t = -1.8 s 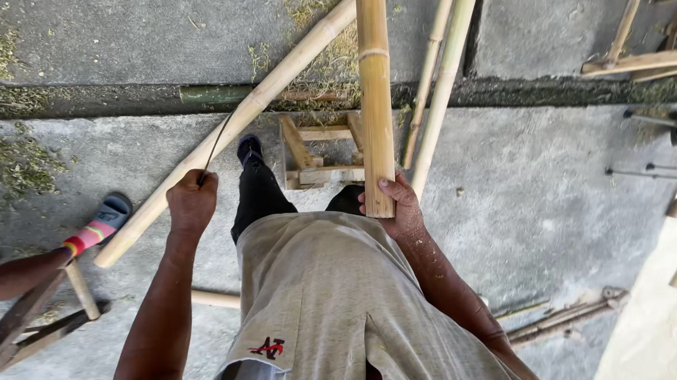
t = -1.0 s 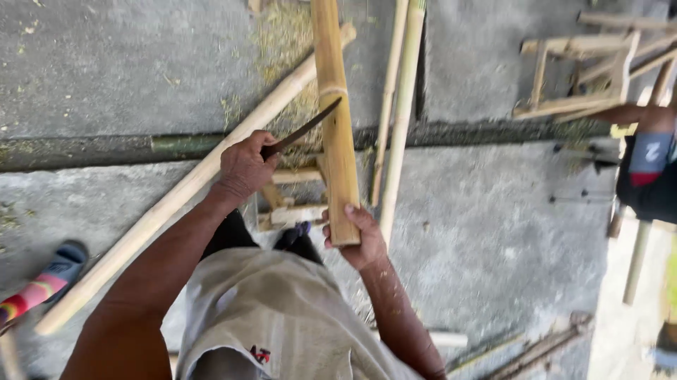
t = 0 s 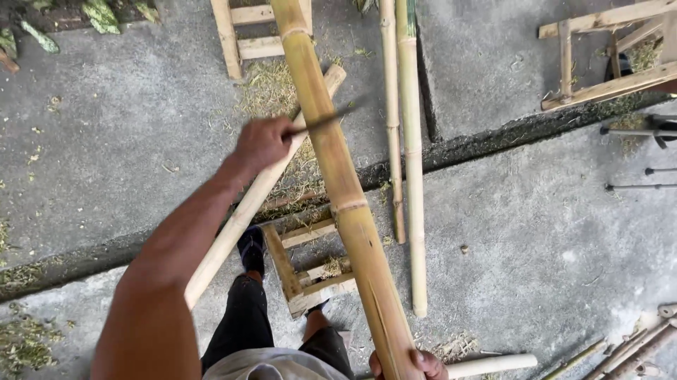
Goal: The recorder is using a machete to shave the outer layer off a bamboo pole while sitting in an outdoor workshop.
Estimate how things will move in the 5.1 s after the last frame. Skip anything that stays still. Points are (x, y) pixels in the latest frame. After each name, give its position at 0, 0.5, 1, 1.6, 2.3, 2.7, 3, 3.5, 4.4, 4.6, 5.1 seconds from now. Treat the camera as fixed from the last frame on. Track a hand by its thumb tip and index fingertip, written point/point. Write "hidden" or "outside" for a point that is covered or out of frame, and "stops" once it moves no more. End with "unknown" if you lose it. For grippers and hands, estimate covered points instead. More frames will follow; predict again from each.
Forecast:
thick yellowish bamboo pole: (341, 185) (342, 188) (346, 189) (326, 187) (316, 157) (300, 156) (299, 164) (303, 164) (310, 157) (311, 163) (318, 139)
short curved knife: (323, 120) (284, 71) (303, 114) (296, 125) (295, 143) (244, 200) (229, 216) (230, 223) (180, 223) (182, 217) (213, 238)
left hand: (289, 138)/(287, 139) (265, 96)/(262, 95) (283, 131)/(277, 132) (272, 151)/(269, 148) (284, 167)/(276, 163) (249, 209)/(246, 207) (235, 245)/(233, 243) (239, 251)/(238, 249) (187, 249)/(183, 249) (188, 238)/(184, 239) (217, 257)/(214, 264)
right hand: (420, 351)/(380, 350) (420, 343)/(383, 330) (418, 328)/(374, 315) (367, 326)/(375, 291) (348, 282)/(367, 256) (329, 266)/(343, 250) (325, 267)/(340, 253) (322, 263)/(335, 252) (325, 244)/(339, 233) (325, 246)/(341, 231) (326, 218)/(348, 204)

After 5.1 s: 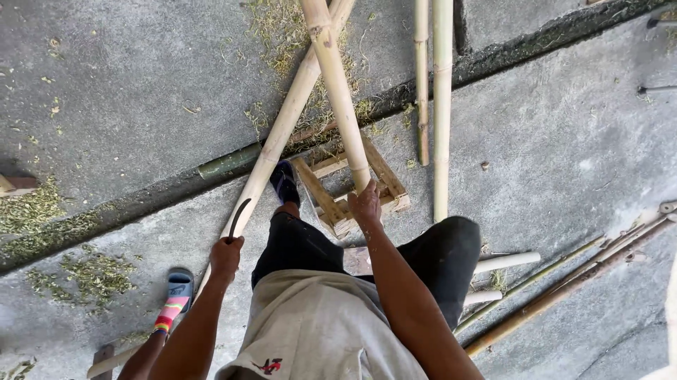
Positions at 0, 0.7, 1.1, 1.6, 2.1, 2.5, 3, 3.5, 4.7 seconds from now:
thick yellowish bamboo pole: (342, 106) (342, 92) (314, 89) (313, 49) (317, 62) (323, 75) (327, 98) (329, 96) (325, 83)
short curved knife: (236, 217) (237, 177) (282, 129) (302, 44) (308, 6) (312, 19) (320, 72) (326, 80) (318, 68)
left hand: (243, 237)/(240, 242) (243, 208)/(248, 207) (309, 158)/(314, 163) (288, 80)/(289, 92) (287, 26)/(284, 38) (288, 43)/(289, 53) (292, 79)/(286, 91) (308, 88)/(301, 96) (303, 83)/(293, 88)
right hand: (351, 196)/(374, 179) (350, 155)/(367, 127) (333, 170)/(348, 142) (330, 161)/(344, 137) (330, 148)/(344, 128) (334, 153)/(347, 133) (333, 158)/(349, 137) (336, 159)/(347, 144) (333, 153)/(345, 138)

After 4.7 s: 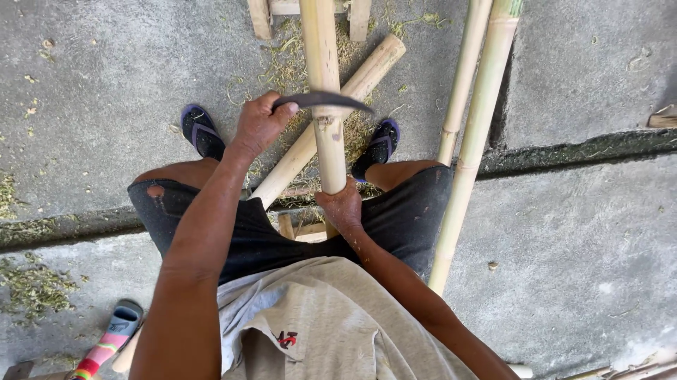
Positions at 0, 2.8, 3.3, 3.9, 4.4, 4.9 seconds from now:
thick yellowish bamboo pole: (327, 116) (333, 86) (341, 110) (337, 106) (337, 115) (342, 121)
long machete: hidden hidden (283, 35) (283, 70) (296, 96) (330, 96)
right hand: (317, 192)/(336, 179) (327, 188)/(341, 177) (330, 194)/(344, 182) (328, 189)/(344, 176) (327, 191)/(352, 175) (330, 192)/(346, 179)

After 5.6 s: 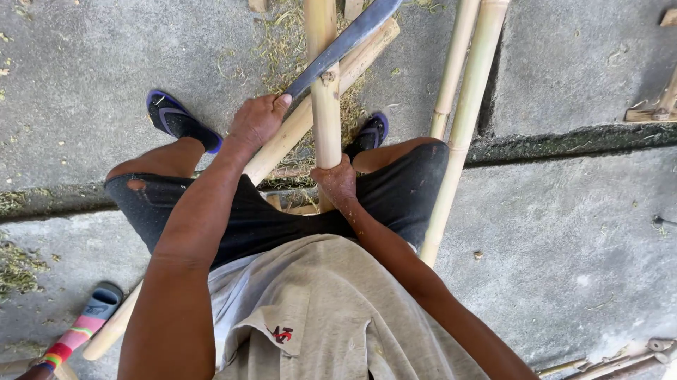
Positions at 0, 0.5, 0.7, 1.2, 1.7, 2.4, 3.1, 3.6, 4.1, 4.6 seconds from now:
long machete: (315, 68) (317, 79) (313, 85) (316, 93) (310, 87) (313, 95) (333, 92) (326, 84) (324, 85) (341, 90)
left hand: (288, 93)/(277, 106) (299, 123)/(298, 109) (300, 125)/(295, 115) (309, 126)/(303, 128) (304, 125)/(293, 124) (305, 130)/(295, 128) (311, 122)/(297, 120) (306, 116)/(290, 112) (311, 115)/(300, 114) (315, 120)/(299, 121)

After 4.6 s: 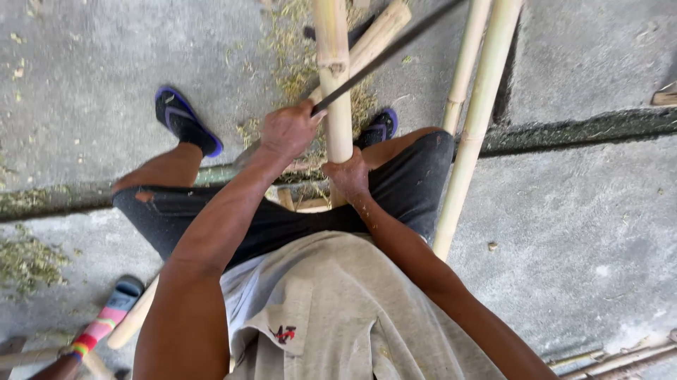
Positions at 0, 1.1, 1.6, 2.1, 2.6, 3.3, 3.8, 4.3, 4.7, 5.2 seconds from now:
thick yellowish bamboo pole: (335, 87) (337, 91) (333, 87) (336, 91) (336, 97) (335, 94) (335, 95) (337, 98) stops
long machete: (349, 83) (339, 76) (369, 88) (320, 70) (316, 78) (312, 80) (305, 80) (318, 67) (323, 70) (319, 78)
left hand: (323, 115)/(307, 116) (312, 107)/(305, 105) (322, 112)/(312, 111) (300, 109)/(295, 107) (297, 101)/(282, 104) (284, 107)/(270, 108) (281, 109)/(267, 112) (298, 90)/(292, 104) (294, 81)/(295, 96) (302, 106)/(297, 116)

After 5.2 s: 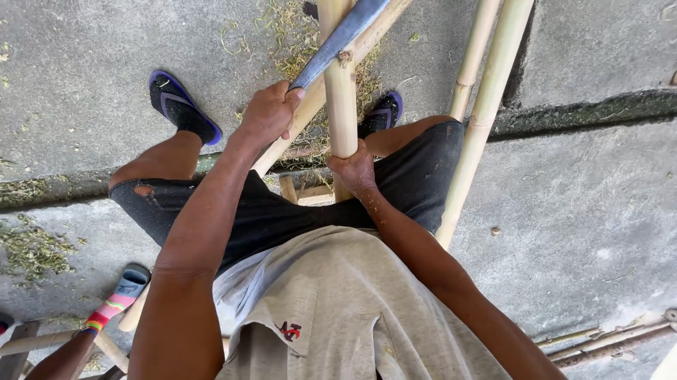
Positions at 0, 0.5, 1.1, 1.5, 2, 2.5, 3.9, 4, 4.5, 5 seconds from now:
long machete: (320, 60) (302, 14) (322, 46) (318, 41) (313, 33) (331, 49) (324, 36) (323, 35) (333, 53) outside
left hand: (303, 90)/(298, 101) (292, 30)/(280, 56) (279, 30)/(269, 51) (296, 55)/(278, 68) (288, 51)/(283, 75) (308, 59)/(287, 62) (305, 66)/(287, 75) (311, 58)/(293, 64) (303, 71)/(291, 73) (280, 33)/(274, 55)
right hand: (329, 158)/(344, 145) (329, 158)/(351, 142) (329, 157)/(352, 139) stops

